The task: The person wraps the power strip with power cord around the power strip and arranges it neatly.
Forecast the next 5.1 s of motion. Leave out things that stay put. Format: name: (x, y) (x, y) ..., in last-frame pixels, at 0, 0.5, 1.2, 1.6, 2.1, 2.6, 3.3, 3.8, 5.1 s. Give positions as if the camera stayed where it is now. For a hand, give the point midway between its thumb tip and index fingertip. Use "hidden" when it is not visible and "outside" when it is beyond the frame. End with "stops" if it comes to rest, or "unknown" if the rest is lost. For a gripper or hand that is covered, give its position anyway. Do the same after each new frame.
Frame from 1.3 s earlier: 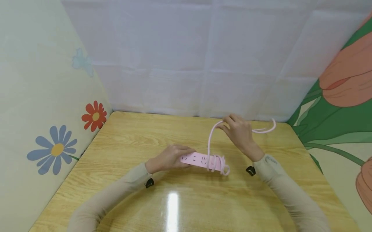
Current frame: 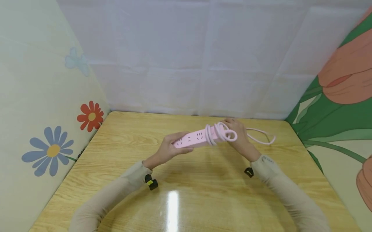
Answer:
pink power strip with cord: (201, 137) (195, 127) (191, 124) (187, 125) (188, 131) (188, 135) (190, 138) (193, 141) (199, 151)
left hand: (193, 143) (188, 134) (186, 130) (183, 131) (184, 137) (184, 141) (184, 143) (187, 145) (192, 155)
right hand: (223, 127) (217, 133) (208, 145) (206, 149) (213, 145) (214, 143) (214, 137) (219, 134) (214, 130)

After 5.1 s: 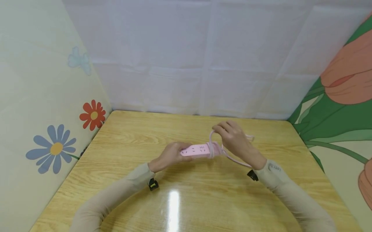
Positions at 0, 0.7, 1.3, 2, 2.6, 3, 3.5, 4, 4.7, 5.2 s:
pink power strip with cord: (201, 150) (202, 153) (203, 157) (203, 158) (203, 154) (205, 153) (206, 156) (208, 154) (204, 144) (198, 134)
left hand: (194, 154) (195, 155) (196, 158) (197, 159) (196, 157) (198, 156) (198, 157) (199, 155) (195, 148) (191, 140)
right hand: (216, 128) (217, 130) (213, 129) (212, 129) (214, 130) (213, 131) (214, 133) (212, 132) (218, 137) (213, 143)

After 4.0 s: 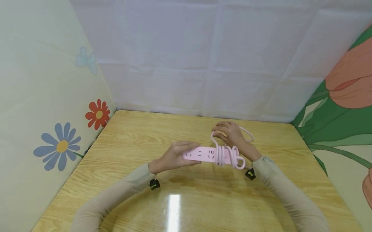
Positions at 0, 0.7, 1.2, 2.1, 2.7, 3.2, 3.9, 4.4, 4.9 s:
pink power strip with cord: (210, 155) (206, 145) (200, 135) (192, 130) (193, 133) (194, 136) (195, 138) (195, 134) (195, 138)
left hand: (201, 156) (198, 148) (194, 141) (186, 135) (187, 138) (188, 140) (189, 142) (187, 140) (188, 143)
right hand: (214, 134) (221, 138) (216, 144) (214, 158) (211, 156) (209, 148) (215, 140) (217, 135) (216, 133)

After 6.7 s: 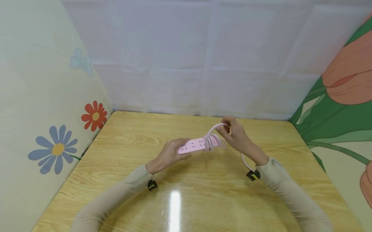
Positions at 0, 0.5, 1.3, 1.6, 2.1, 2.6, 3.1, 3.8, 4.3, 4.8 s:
pink power strip with cord: (199, 144) (201, 156) (201, 153) (203, 153) (206, 150) (205, 142) (202, 132) (196, 124) (196, 125) (194, 129)
left hand: (192, 149) (195, 157) (195, 156) (197, 157) (198, 153) (198, 147) (194, 139) (190, 131) (189, 132) (188, 135)
right hand: (223, 126) (217, 132) (219, 130) (217, 134) (214, 138) (217, 134) (211, 138) (208, 142) (210, 144) (215, 141)

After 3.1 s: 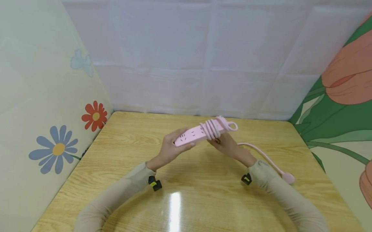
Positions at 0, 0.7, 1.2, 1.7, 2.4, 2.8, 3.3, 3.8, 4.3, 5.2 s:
pink power strip with cord: (201, 132) (195, 124) (195, 125) (193, 129) (193, 132) (193, 132) (193, 132) (196, 138) (200, 144) (203, 156)
left hand: (193, 139) (189, 131) (188, 132) (187, 135) (187, 137) (187, 138) (187, 138) (192, 142) (194, 148) (198, 158)

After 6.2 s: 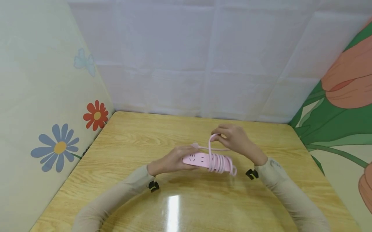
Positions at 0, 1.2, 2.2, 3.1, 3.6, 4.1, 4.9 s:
pink power strip with cord: (207, 161) (211, 156) (212, 150) (212, 137) (202, 131) (194, 129) (190, 136)
left hand: (201, 162) (204, 158) (204, 153) (203, 142) (196, 137) (189, 135) (185, 142)
right hand: (213, 137) (211, 132) (209, 130) unknown

